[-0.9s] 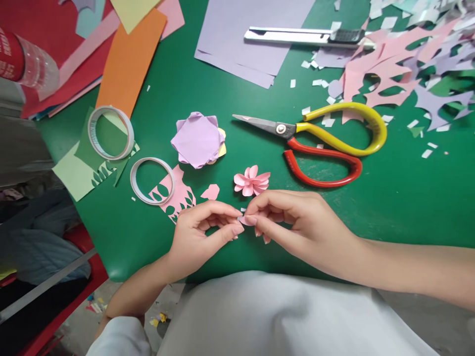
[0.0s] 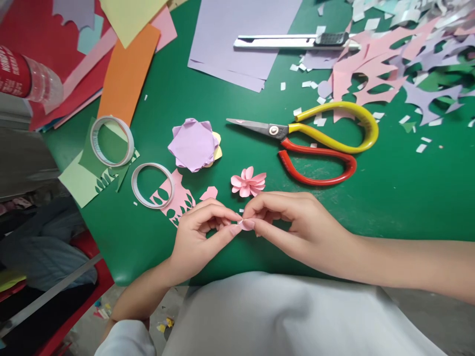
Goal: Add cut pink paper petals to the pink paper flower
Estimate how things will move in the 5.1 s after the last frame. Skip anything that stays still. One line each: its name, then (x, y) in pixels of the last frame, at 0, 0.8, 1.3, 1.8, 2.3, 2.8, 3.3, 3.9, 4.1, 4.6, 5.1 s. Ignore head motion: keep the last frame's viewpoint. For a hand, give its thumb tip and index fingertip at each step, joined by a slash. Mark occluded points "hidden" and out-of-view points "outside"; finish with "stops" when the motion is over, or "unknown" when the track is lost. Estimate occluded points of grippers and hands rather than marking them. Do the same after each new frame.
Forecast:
left hand: (243, 223)/(242, 223) (237, 221)/(235, 229) (236, 226)/(242, 229) (229, 226)/(240, 229) (235, 228)/(243, 233) (228, 216)/(236, 226) (232, 224)/(244, 229) (247, 230)/(245, 231) (249, 230)/(242, 227) (245, 227)/(242, 229) (245, 227)/(242, 230)
right hand: (248, 218)/(250, 230) (251, 217)/(246, 229) (251, 224)/(246, 232) (251, 224)/(244, 231) (250, 227)/(244, 233) (252, 224)/(245, 231) (255, 223)/(250, 232) (253, 224)/(250, 234) (253, 226)/(244, 235) (257, 224)/(252, 234) (253, 225)/(250, 234)

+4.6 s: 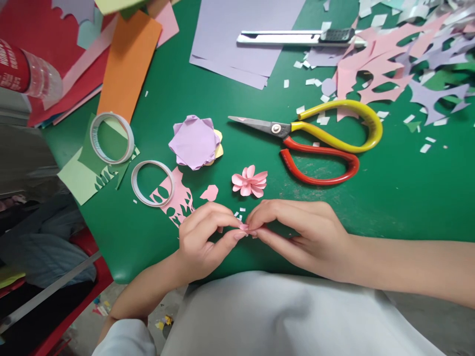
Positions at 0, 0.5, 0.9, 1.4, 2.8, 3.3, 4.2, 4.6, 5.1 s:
right hand: (257, 223)/(252, 233) (254, 224)/(250, 233) (254, 223)/(249, 231) (252, 224)/(250, 234) (251, 229)/(249, 238) (251, 230)/(249, 237) (253, 227)/(248, 237) (255, 229)/(251, 238) (261, 230)/(258, 244)

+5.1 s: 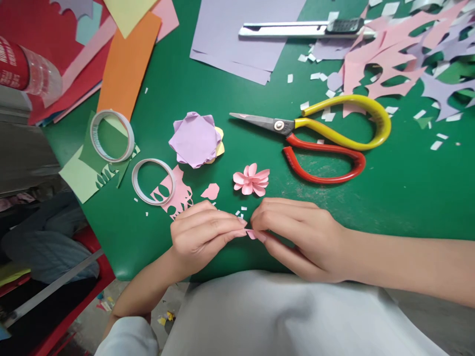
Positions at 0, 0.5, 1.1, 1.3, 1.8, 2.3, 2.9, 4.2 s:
small pink paper petal: (250, 233) (251, 237) (263, 221) (275, 198) (280, 194) (264, 217) (274, 215) (302, 233)
pink paper flower: (251, 180) (251, 180) (251, 180) (251, 180) (254, 184) (252, 188) (254, 187) (270, 211)
left hand: (244, 226)/(246, 231) (247, 228)/(245, 230) (213, 214)/(227, 214) (207, 225)/(222, 222) (243, 193)/(257, 182) (236, 187)/(242, 190) (238, 194)/(244, 206) (263, 224)/(249, 193)
right hand: (262, 229)/(260, 244) (262, 230)/(260, 246) (267, 217)/(273, 229) (281, 193)/(291, 209) (288, 190)/(297, 207) (273, 211)/(276, 222) (277, 208)/(281, 220) (304, 220)/(305, 236)

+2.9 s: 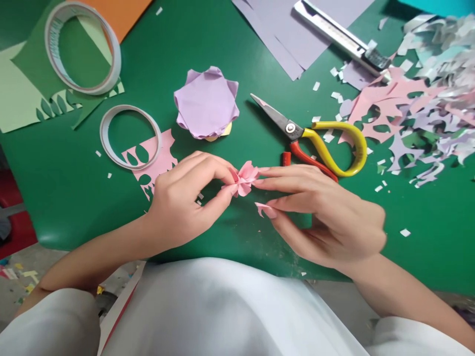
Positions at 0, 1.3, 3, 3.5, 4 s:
small pink paper petal: (262, 209) (290, 230) hidden (268, 205) (261, 207)
pink paper flower: (244, 179) (255, 205) (250, 199) stops
left hand: (234, 180)/(237, 193) (252, 215)/(247, 181) (239, 203)/(252, 185) (249, 209)/(255, 181) (245, 203)/(250, 186)
right hand: (265, 203)/(270, 215) (294, 219)/(293, 233) unknown

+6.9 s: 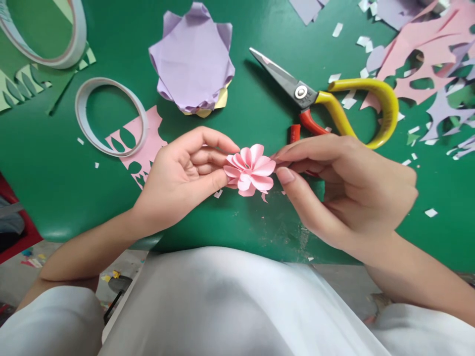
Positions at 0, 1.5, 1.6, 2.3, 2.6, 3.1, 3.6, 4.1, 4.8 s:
pink paper flower: (250, 171) (256, 176) (257, 172) (248, 151) stops
thin white tape roll: (111, 118) (111, 118) (111, 118) (111, 118) (111, 118) (92, 116) (14, 98) hidden hidden
scissors with red and yellow handles: (324, 109) (324, 109) (324, 109) (324, 109) (324, 109) (324, 109) (364, 107) hidden hidden
left hand: (246, 173)/(235, 155) (234, 165)/(244, 161) (229, 159)/(239, 152) (259, 305)/(211, 285) (253, 310)/(215, 300) (138, 141)/(137, 144) (90, 136)/(84, 146) unknown
right hand: (279, 169)/(273, 167) (276, 174)/(281, 182) (279, 169)/(284, 176) (292, 224)/(262, 199) (265, 295)/(208, 224) (325, 138)/(348, 95) (345, 125)/(355, 118) (271, 189)/(341, 157) (227, 140)/(264, 105)

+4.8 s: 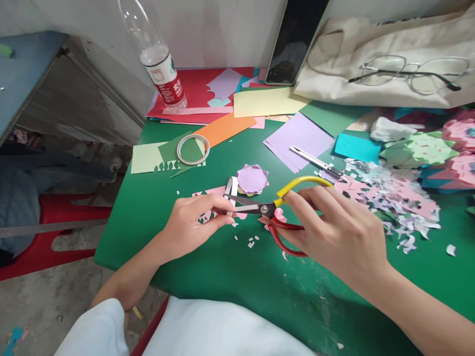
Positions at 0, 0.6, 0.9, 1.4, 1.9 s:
thin white tape roll: (231, 192) (238, 195) (214, 190) (205, 194) (206, 191)
scissors with red and yellow handles: (281, 212) (287, 217) (325, 202) (315, 213) (320, 213)
left hand: (234, 216)/(236, 213) (234, 211)/(233, 221) (211, 207)/(217, 215) (214, 206)/(218, 210) (231, 226)/(234, 231)
right hand: (272, 210)/(287, 201) (286, 205)/(300, 216) (312, 205)/(333, 207) (308, 199)/(321, 201) (284, 72)/(294, 69)

